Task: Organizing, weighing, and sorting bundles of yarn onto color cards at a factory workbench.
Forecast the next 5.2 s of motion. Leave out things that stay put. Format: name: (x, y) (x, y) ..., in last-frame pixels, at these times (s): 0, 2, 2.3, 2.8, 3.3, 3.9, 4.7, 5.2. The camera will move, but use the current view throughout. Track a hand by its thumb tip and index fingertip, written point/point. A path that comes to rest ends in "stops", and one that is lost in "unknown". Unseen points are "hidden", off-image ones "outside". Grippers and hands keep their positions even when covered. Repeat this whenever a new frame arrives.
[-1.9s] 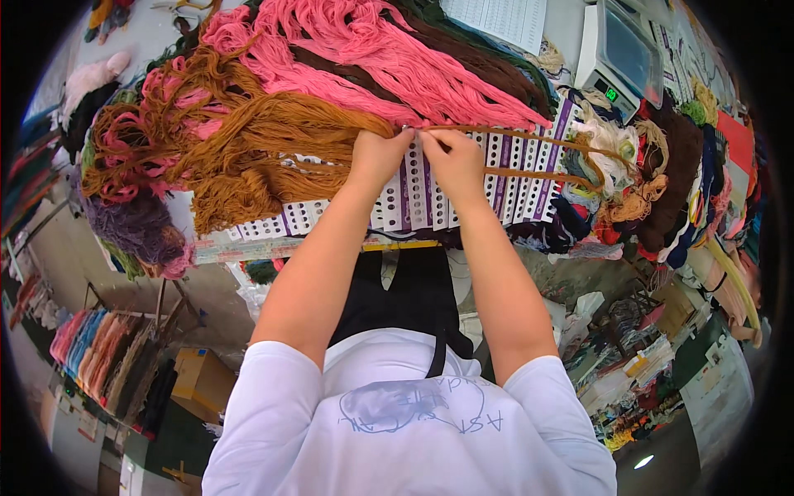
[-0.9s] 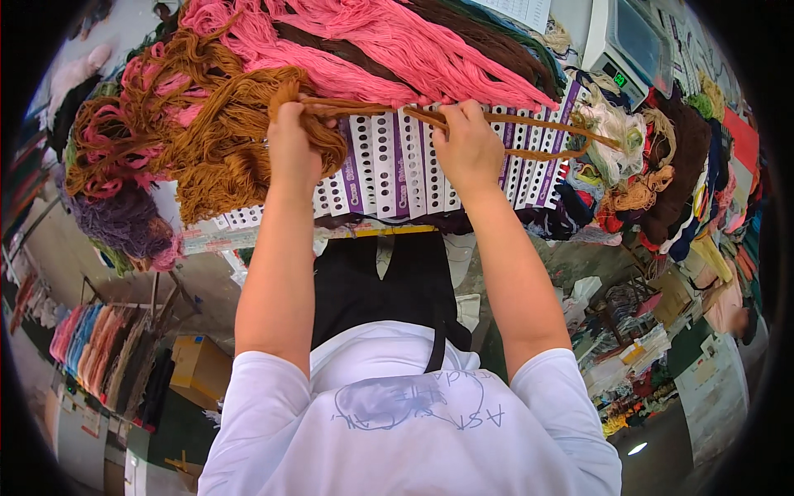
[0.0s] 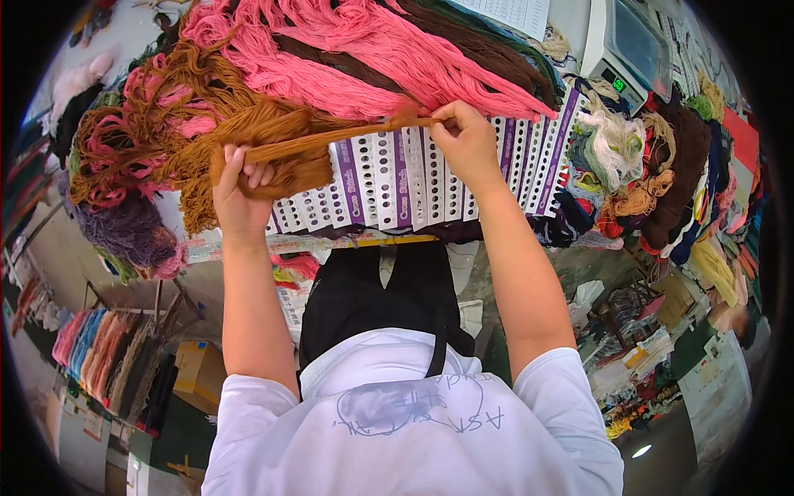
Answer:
golden-brown yarn bundle: (242, 136) (141, 194) (258, 136) (261, 141) (251, 136) (262, 126) (229, 132) (164, 158)
left hand: (253, 151)/(243, 157) (90, 210)/(92, 198) (415, 130)/(415, 132) (427, 121)/(419, 129) (328, 112)/(336, 109) (411, 135)/(394, 127) (137, 148)/(141, 156) (116, 192)/(187, 82)
right hand: (434, 124)/(434, 119) (714, 290)/(715, 277) (458, 124)/(457, 122) (439, 136)/(439, 125) (471, 131)/(474, 124) (438, 136)/(441, 123) (426, 132)/(435, 120) (417, 142)/(420, 127)

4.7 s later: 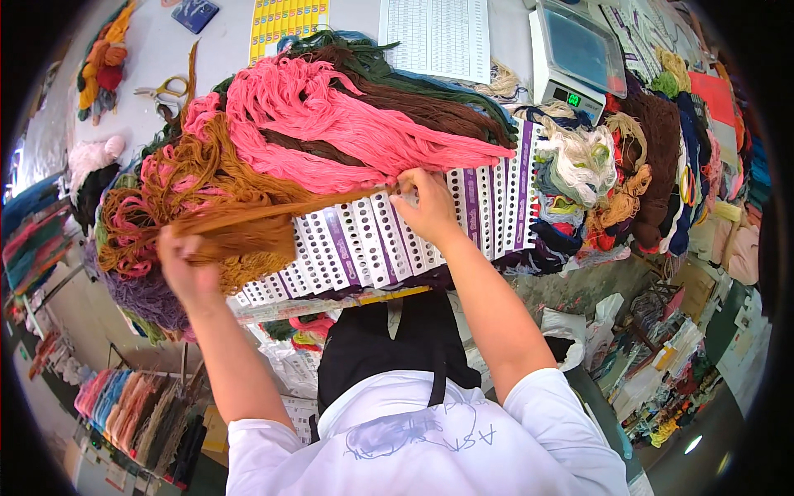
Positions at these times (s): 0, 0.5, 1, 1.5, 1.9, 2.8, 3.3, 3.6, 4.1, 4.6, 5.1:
golden-brown yarn bundle: (236, 217) (189, 245) (204, 270) (175, 301) (259, 212) (277, 211) (265, 212) (280, 211) (269, 212) (268, 212) (237, 210)
left hand: (161, 229)/(165, 236) (156, 268)/(197, 189) (170, 297)/(254, 201) (107, 306)/(111, 258) (371, 192)/(380, 181) (403, 186)/(400, 187) (366, 192)/(367, 179) (427, 193)/(415, 187) (375, 214)/(358, 209) (268, 236)/(263, 235) (156, 215)/(155, 218)
right hand: (401, 195)/(407, 183) (382, 211)/(383, 198) (314, 297)/(328, 283) (717, 250)/(715, 247) (508, 183)/(499, 177) (430, 194)/(428, 181) (452, 189)/(453, 182) (440, 194)/(437, 180) (424, 197)/(420, 182) (437, 176)/(438, 175) (423, 180)/(424, 172)

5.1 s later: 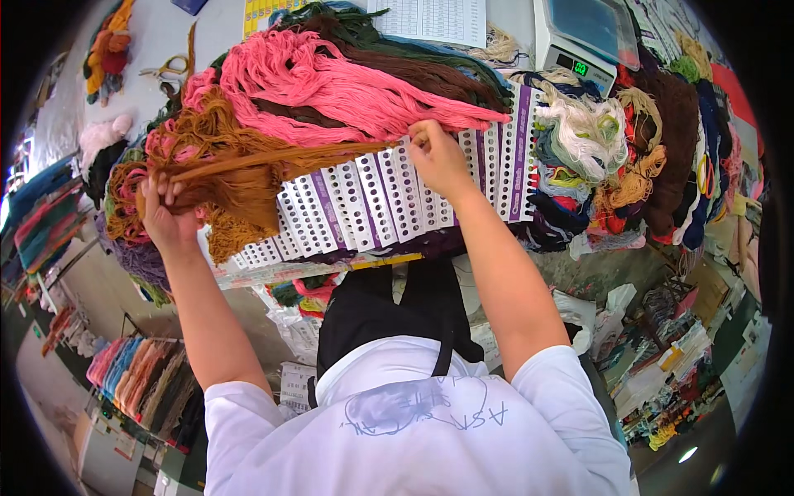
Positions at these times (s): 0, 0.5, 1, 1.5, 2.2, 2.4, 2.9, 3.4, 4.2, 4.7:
golden-brown yarn bundle: (230, 174) (187, 218) (181, 241) (264, 170) (285, 171) (275, 171) (267, 167) (254, 131) (237, 141) (218, 172)
left hand: (154, 181)/(153, 184) (152, 246)/(245, 129) (139, 252)/(172, 222) (379, 152)/(390, 146) (422, 139)/(421, 144) (357, 141)/(359, 136) (417, 151)/(412, 144) (348, 136)/(349, 134) (257, 162)/(258, 171) (166, 179)/(177, 139)
right hand: (416, 145)/(417, 137) (319, 211)/(313, 182) (650, 178)/(646, 189) (533, 154)/(525, 146) (439, 159)/(435, 146) (455, 153)/(456, 138) (432, 157)/(432, 150) (416, 143)/(420, 135) (416, 132)/(415, 127) (400, 136)/(401, 130)

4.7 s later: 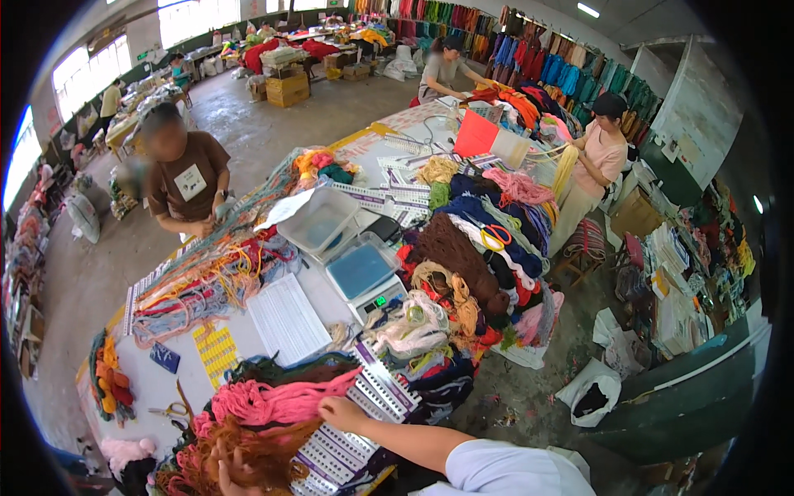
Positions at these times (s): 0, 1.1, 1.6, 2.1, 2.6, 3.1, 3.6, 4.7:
golden-brown yarn bundle: (242, 456) (226, 475) (230, 471) (228, 476) (233, 463) (274, 448) (280, 447) (285, 439)
left hand: (216, 460)/(212, 444) (219, 476)/(243, 436) (216, 469)/(241, 431) (212, 469)/(238, 431) (182, 493)/(187, 485) (344, 408)/(346, 405) (342, 398)/(342, 398) (342, 406)/(332, 409)
right hand: (319, 412)/(320, 409) (290, 454)/(288, 443) (286, 446)/(283, 442) (293, 410)/(292, 426) (531, 229)/(521, 224) (350, 397)/(352, 396) (351, 401)/(348, 398) (351, 400)/(344, 396)

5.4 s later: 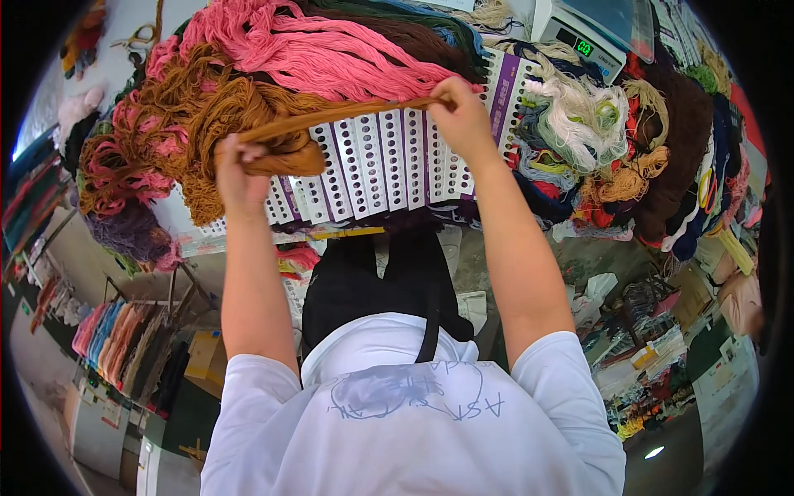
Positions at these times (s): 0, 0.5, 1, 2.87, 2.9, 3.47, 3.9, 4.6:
golden-brown yarn bundle: (242, 126) (184, 134) (124, 221) (88, 254) (81, 264) (235, 121) (251, 117) (244, 118)
left hand: (231, 137)/(229, 143) (114, 140)/(116, 126) (93, 247)/(143, 115) (57, 247)/(68, 251) (56, 254)/(64, 259) (408, 114)/(415, 111) (430, 101)/(431, 108) (336, 91)/(344, 82)
right hand: (428, 103)/(433, 96) (429, 103)/(429, 94) (263, 176)/(245, 146) (730, 264)/(729, 252) (735, 289)/(737, 273) (468, 107)/(468, 105) (446, 104)/(448, 102) (467, 120)/(471, 107)

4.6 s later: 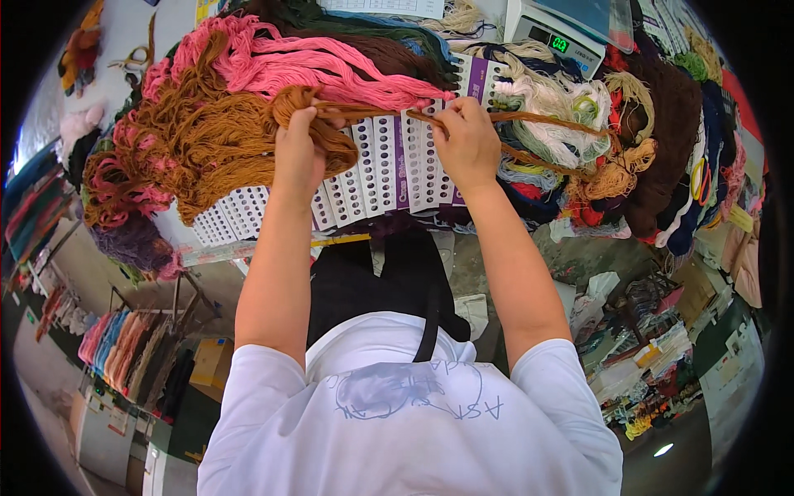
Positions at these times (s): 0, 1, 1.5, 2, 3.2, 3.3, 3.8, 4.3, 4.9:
golden-brown yarn bundle: (230, 139) (236, 133) (230, 144) (214, 144) (108, 245) (101, 238) (134, 219) (248, 127) (255, 123)
left hand: (312, 108)/(319, 100) (276, 139)/(263, 145) (279, 145)/(272, 149) (140, 156)/(141, 164) (98, 260)/(158, 137) (98, 246)/(121, 169) (87, 182)/(83, 182) (416, 123)/(425, 116) (428, 110)/(426, 109)
right hand: (441, 127)/(444, 114) (436, 121)/(439, 116) (443, 101)/(442, 96) (407, 121)/(419, 112) (247, 179)/(216, 211) (545, 128)/(445, 104) (723, 298)/(726, 271) (445, 109)/(441, 113) (442, 127)/(438, 116)

